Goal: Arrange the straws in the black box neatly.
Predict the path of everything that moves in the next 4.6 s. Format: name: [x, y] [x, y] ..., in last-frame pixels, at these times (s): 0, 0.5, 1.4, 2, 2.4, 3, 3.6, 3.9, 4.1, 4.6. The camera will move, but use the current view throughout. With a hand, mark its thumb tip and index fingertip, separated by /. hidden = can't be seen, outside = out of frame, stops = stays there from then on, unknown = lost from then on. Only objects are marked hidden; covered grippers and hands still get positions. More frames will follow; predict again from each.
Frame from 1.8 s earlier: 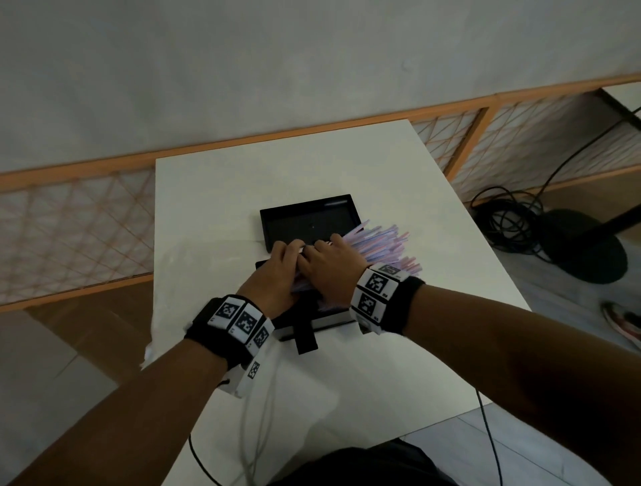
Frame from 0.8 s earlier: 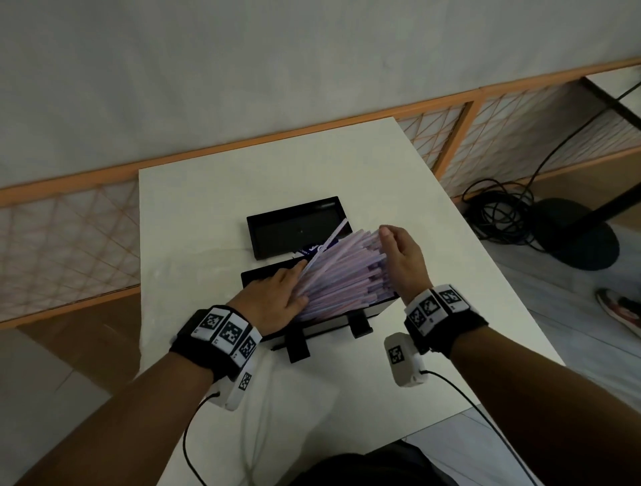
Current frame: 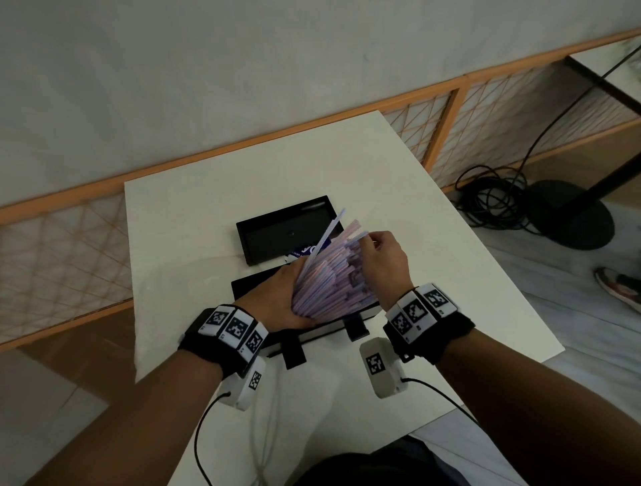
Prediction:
bundle of pink and purple straws: [332, 276] [335, 281] [324, 286] [325, 286] [330, 286] [328, 287] [315, 296] [302, 300] [303, 302] [312, 298]
left hand: [321, 327]/[316, 257] [317, 327]/[315, 266] [295, 324]/[304, 264] [298, 320]/[303, 267] [305, 312]/[311, 267] [304, 316]/[303, 259] [313, 310]/[305, 273] [292, 326]/[285, 278] [286, 326]/[280, 287] [292, 329]/[286, 285]
right hand: [366, 232]/[364, 236] [339, 236]/[361, 244] [352, 255]/[350, 255] [356, 256]/[360, 255] [366, 250]/[370, 239] [362, 249]/[365, 227] [323, 315]/[299, 249] [333, 314]/[309, 267] [338, 311]/[307, 273] [344, 302]/[317, 273]

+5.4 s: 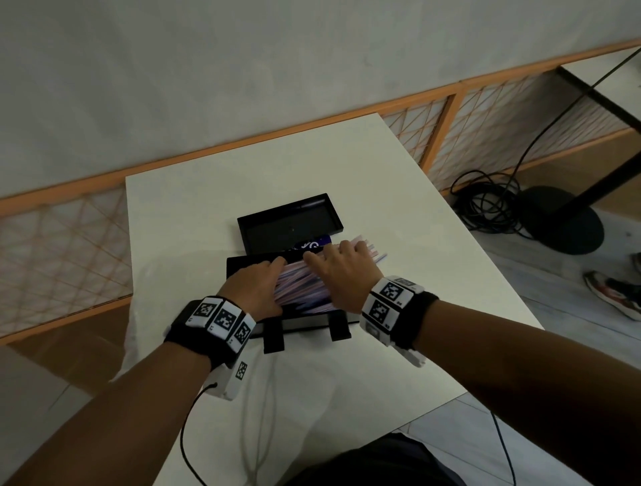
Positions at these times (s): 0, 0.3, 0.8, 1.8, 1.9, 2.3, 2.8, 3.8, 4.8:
bundle of pink and purple straws: [309, 284] [317, 280] [324, 274] [324, 274] [325, 275] [332, 271] [332, 272] [332, 272] [330, 279]
black box with latches: [297, 292] [304, 291] [316, 289] [316, 289] [316, 289] [316, 289] [316, 289] [316, 289] [322, 303]
left hand: [283, 307]/[284, 270] [296, 308]/[293, 265] [318, 304]/[304, 262] [306, 301]/[304, 265] [302, 301]/[302, 266] [327, 297]/[302, 255] [329, 297]/[309, 254] [333, 314]/[315, 267] [332, 319]/[317, 278]
right hand: [338, 288]/[314, 255] [342, 277]/[313, 248] [356, 271]/[320, 249] [346, 285]/[316, 246] [349, 283]/[318, 242] [362, 240]/[372, 222] [355, 238]/[367, 222] [363, 240]/[364, 234] [363, 231]/[354, 226]

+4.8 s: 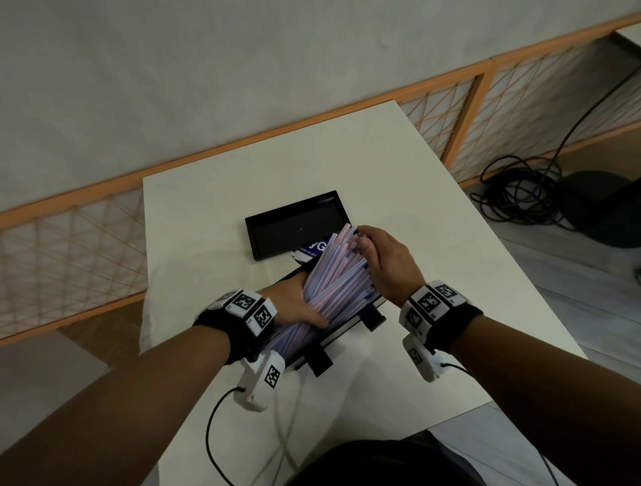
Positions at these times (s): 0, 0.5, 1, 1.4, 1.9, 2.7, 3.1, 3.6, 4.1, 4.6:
bundle of pink and purple straws: [329, 287] [327, 286] [333, 284] [337, 282] [341, 287] [317, 300] [320, 299] [317, 297] [303, 290] [303, 281]
black box with latches: [320, 311] [318, 317] [318, 317] [318, 317] [318, 317] [313, 315] [316, 309] [315, 304] [305, 303] [294, 311]
left hand: [329, 328]/[318, 283] [316, 314]/[315, 280] [318, 307]/[311, 271] [326, 294]/[318, 262] [343, 315]/[321, 261] [271, 296]/[275, 277] [250, 300]/[269, 286] [248, 293]/[263, 286] [235, 286]/[250, 277] [290, 347]/[264, 252]
right hand: [361, 237]/[355, 230] [360, 253]/[370, 220] [366, 248]/[381, 226] [385, 244]/[392, 223] [375, 250]/[379, 229] [322, 322]/[295, 287] [306, 306]/[283, 287] [310, 302]/[285, 279] [302, 289]/[277, 276] [295, 281]/[267, 257]

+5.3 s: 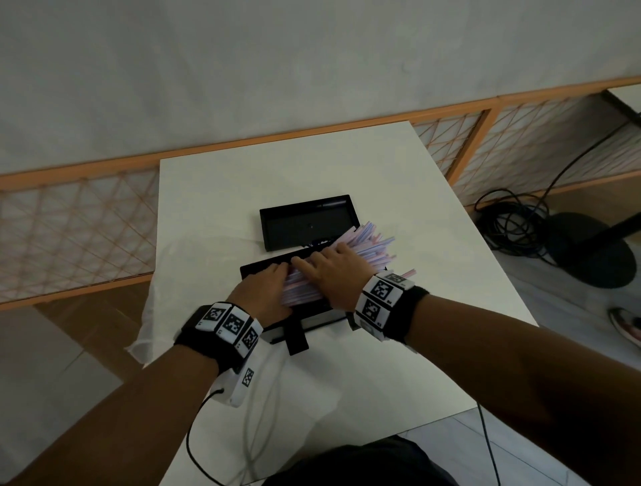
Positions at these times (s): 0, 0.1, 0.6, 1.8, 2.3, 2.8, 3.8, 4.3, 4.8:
left hand: [292, 303]/[290, 276] [289, 300]/[288, 272] [285, 302]/[286, 277] [305, 307]/[300, 267] [300, 307]/[300, 260] [301, 303]/[294, 272] [309, 296]/[310, 254] [320, 302]/[311, 253] [324, 291]/[312, 249]
right hand: [323, 285]/[297, 255] [318, 292]/[292, 255] [379, 229]/[370, 229] [359, 233]/[361, 247] [367, 247]/[366, 258] [378, 230]/[368, 222] [371, 215]/[374, 244] [392, 261]/[395, 271] [385, 261]/[384, 269]

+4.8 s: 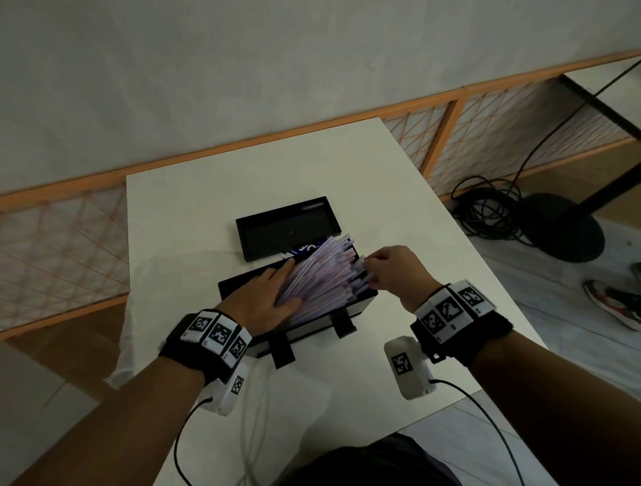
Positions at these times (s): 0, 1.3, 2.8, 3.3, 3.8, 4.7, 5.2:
bundle of pink and purple straws: [320, 280] [324, 278] [309, 289] [301, 291] [298, 298] [311, 284] [310, 286]
black box with latches: [298, 303] [298, 303] [298, 303] [295, 302] [296, 301] [310, 290] [310, 290]
left hand: [306, 300]/[291, 257] [302, 311]/[300, 273] [298, 301]/[303, 259] [292, 326]/[283, 273] [287, 327]/[282, 273] [283, 308]/[290, 262] [306, 307]/[294, 264]
right hand: [365, 263]/[365, 271] [348, 267]/[344, 270] [323, 280]/[328, 258] [321, 281]/[340, 276] [314, 312]/[312, 273] [344, 282]/[325, 254] [333, 300]/[316, 257]

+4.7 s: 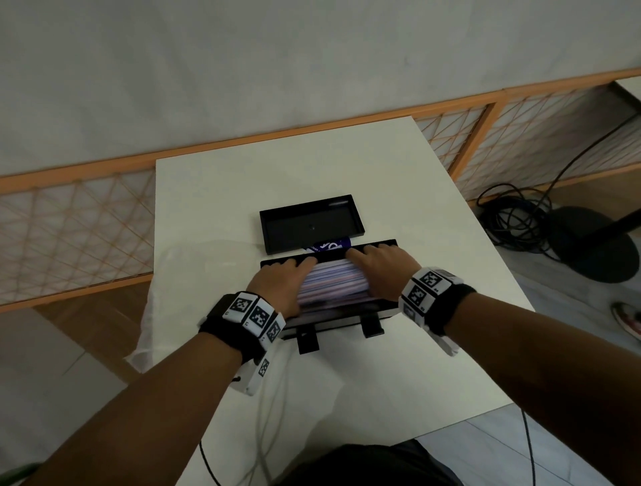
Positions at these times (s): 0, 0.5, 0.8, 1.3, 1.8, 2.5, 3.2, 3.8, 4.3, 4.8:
bundle of pink and purple straws: [332, 284] [332, 286] [330, 289] [329, 292] [330, 290] [331, 292] [336, 293] [339, 295] [335, 293] [339, 290]
left hand: [302, 306]/[312, 260] [327, 307]/[316, 262] [319, 305]/[315, 277] [316, 315]/[307, 282] [319, 320]/[315, 281] [319, 300]/[317, 275] [302, 296]/[310, 263] [304, 280]/[314, 264] [300, 293]/[314, 273] [309, 296]/[311, 271]
right hand: [365, 285]/[349, 254] [354, 302]/[340, 257] [350, 299]/[341, 262] [355, 301]/[344, 272] [359, 301]/[344, 270] [354, 308]/[338, 259] [375, 274]/[371, 246] [381, 260]/[360, 246] [400, 296]/[388, 287] [404, 238]/[397, 237]

